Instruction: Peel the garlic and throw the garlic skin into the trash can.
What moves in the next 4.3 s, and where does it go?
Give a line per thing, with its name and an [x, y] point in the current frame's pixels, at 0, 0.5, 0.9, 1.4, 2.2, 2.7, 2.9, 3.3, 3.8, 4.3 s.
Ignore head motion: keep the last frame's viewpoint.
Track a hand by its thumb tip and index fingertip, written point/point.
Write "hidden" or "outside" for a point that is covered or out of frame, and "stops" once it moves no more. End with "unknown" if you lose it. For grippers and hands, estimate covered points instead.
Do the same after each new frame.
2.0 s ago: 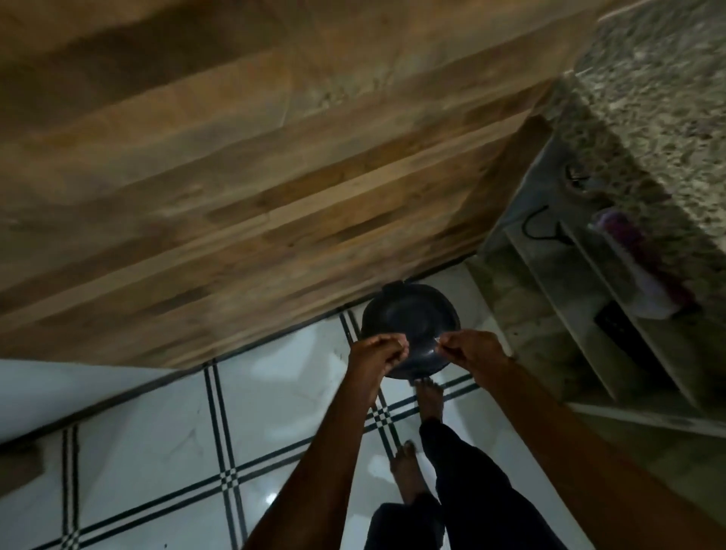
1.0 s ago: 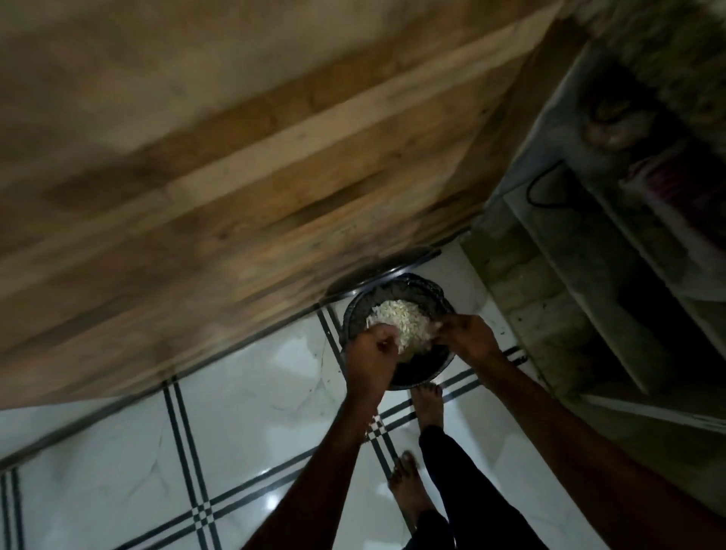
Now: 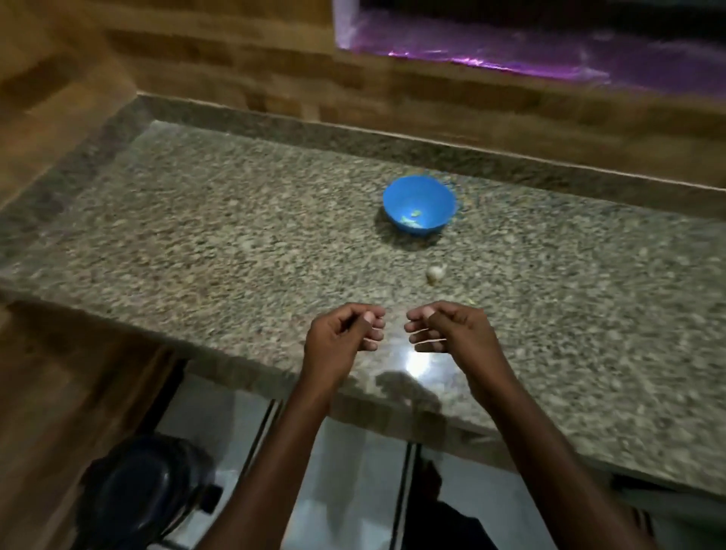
garlic bulb: [434, 274] [434, 274] [434, 274] [437, 273] [455, 260] [460, 260] [458, 264] [452, 276] [453, 277] [453, 282]
left hand: [368, 317]/[381, 317] [440, 307]/[440, 296] [415, 286]/[416, 273] [427, 278]/[428, 259] [456, 263]/[458, 249] [463, 262]/[467, 244] [461, 266]/[463, 248] [452, 279]/[458, 263] stops
right hand: [425, 313]/[412, 320] [472, 303]/[481, 300] [459, 234]/[459, 237] [459, 236]/[457, 243] [466, 260]/[459, 263] [468, 260]/[462, 257] [467, 265]/[460, 262] [463, 280]/[455, 275] [462, 277]/[454, 276] [464, 283]/[454, 278]

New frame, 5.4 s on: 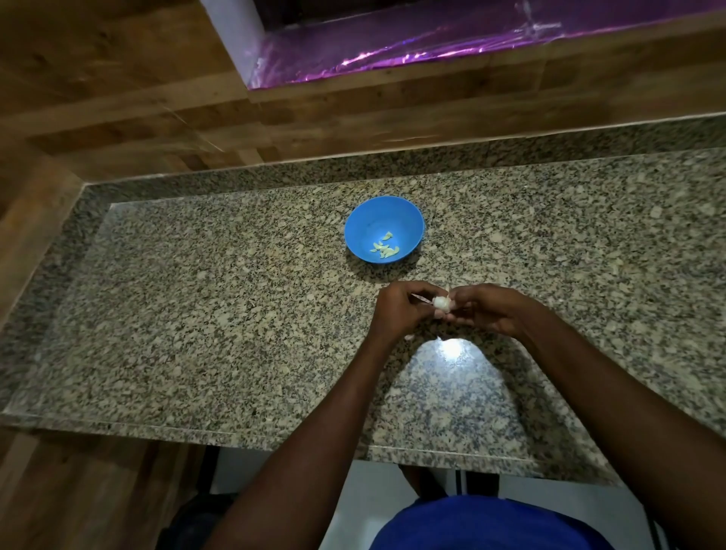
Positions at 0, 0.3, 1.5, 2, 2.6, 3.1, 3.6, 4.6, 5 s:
small garlic clove: hidden hidden hidden [462, 368] [452, 386] hidden hidden [465, 324] [481, 326]
left hand: [440, 314]/[441, 294] [440, 313]/[439, 296] [440, 317]/[441, 302] [435, 313]/[437, 298] [430, 327]/[427, 297] [413, 336]/[421, 331] [419, 352]/[416, 329] [462, 326]/[463, 320] [471, 327]/[474, 322]
right hand: [451, 307]/[439, 304] [450, 312]/[443, 306] [451, 315]/[438, 309] [454, 318]/[436, 303] [450, 391]/[459, 371] [485, 345]/[472, 350] [472, 328]/[476, 330] [467, 328]/[470, 336] [489, 336]/[483, 338]

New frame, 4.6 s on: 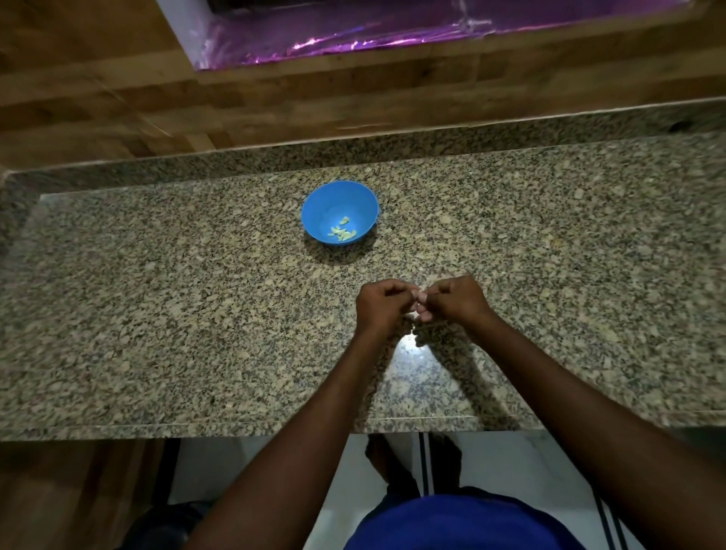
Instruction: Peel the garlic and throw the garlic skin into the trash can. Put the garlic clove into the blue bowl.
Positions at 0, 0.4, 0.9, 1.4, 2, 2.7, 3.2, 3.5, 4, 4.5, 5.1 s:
small garlic clove: [419, 295] [433, 296] [426, 306] [432, 303] [436, 299] hidden hidden hidden hidden hidden hidden
bits of garlic skin: hidden hidden hidden hidden hidden [423, 289] [433, 303] [438, 312] [278, 390] outside outside
left hand: [416, 296]/[417, 291] [424, 296]/[427, 291] [418, 310]/[423, 312] [424, 300]/[427, 297] [434, 303]/[437, 292] [426, 292]/[424, 298] [409, 297]/[412, 297] [412, 316]/[416, 317] [257, 414]/[254, 410] outside outside
right hand: [421, 299]/[424, 306] [441, 305]/[435, 306] [436, 303]/[440, 308] [436, 311]/[437, 308] [442, 302]/[439, 304] [443, 312]/[450, 318] [450, 321]/[458, 312] [442, 317]/[441, 319] [277, 395]/[284, 397] outside outside

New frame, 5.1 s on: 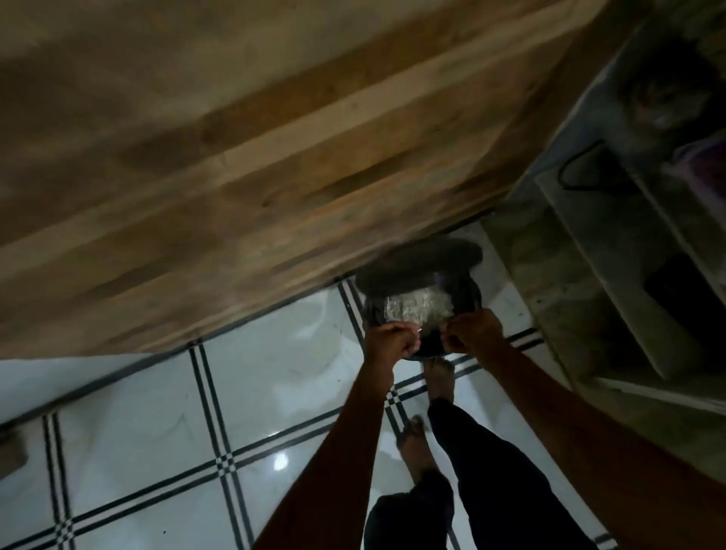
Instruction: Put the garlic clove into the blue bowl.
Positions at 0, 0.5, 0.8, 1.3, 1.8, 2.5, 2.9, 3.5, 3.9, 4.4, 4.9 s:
left hand: [414, 340]/[416, 333] [407, 309]/[407, 314] [443, 308]/[449, 306] outside unknown
right hand: [442, 325]/[447, 328] [452, 306]/[449, 303] [468, 317]/[469, 322] unknown

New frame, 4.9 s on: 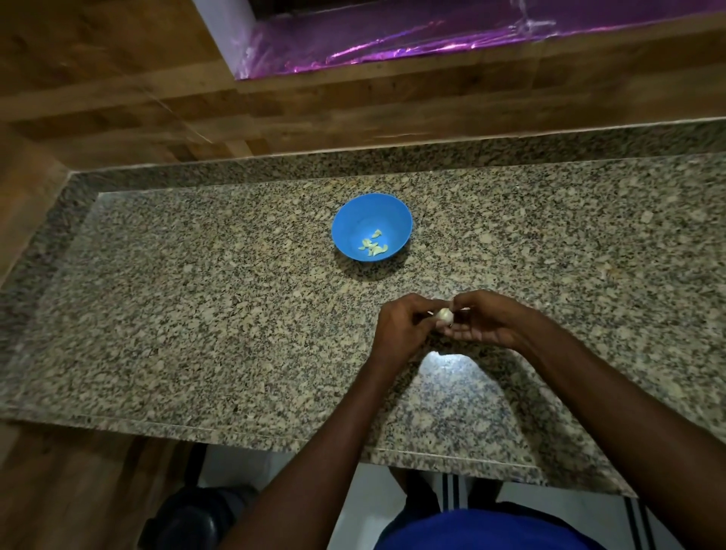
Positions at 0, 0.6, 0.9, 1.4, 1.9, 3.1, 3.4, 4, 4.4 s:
garlic bulb: [445, 316] [436, 318] [424, 310] [408, 309] [392, 300] stops
garlic clove with thin stem: hidden hidden hidden [441, 317] [448, 319] [423, 328] [423, 328] [423, 328] [454, 336]
left hand: [443, 318]/[445, 301] [429, 318]/[434, 304] [419, 313]/[422, 298] [411, 317]/[409, 298] [447, 323]/[443, 317] [414, 361]/[421, 343] [415, 356]/[421, 334] [430, 363]/[415, 332] [431, 347]/[433, 334]
right hand: [451, 314]/[441, 313] [445, 324]/[429, 317] [438, 322]/[424, 307] [442, 326]/[443, 316] [452, 327]/[452, 312] [459, 330]/[469, 330] [455, 325]/[464, 321] [470, 332]/[472, 339] [464, 336]/[465, 343]

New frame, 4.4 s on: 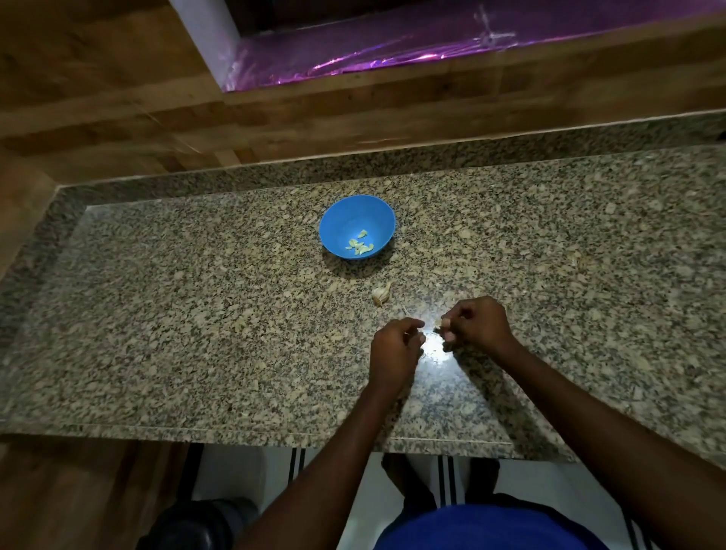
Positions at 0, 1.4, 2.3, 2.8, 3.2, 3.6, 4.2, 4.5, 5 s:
garlic clove with thin stem: [439, 324] [455, 304] [453, 315] [457, 308] [457, 305] [445, 314] [452, 325] [456, 317] [458, 320]
left hand: [418, 335]/[419, 323] [444, 309]/[446, 305] [451, 317]/[451, 315] [456, 310]/[454, 308] [452, 307]/[452, 306] [446, 322]/[444, 312] [458, 329]/[454, 315] [458, 323]/[459, 311] [456, 323]/[458, 311]
right hand: [448, 324]/[449, 330] [462, 309]/[460, 307] [456, 320]/[460, 315] [461, 308]/[462, 322] [464, 302]/[466, 319] [465, 321]/[465, 327] [457, 323]/[459, 329] [459, 318]/[461, 323] [459, 316]/[459, 323]

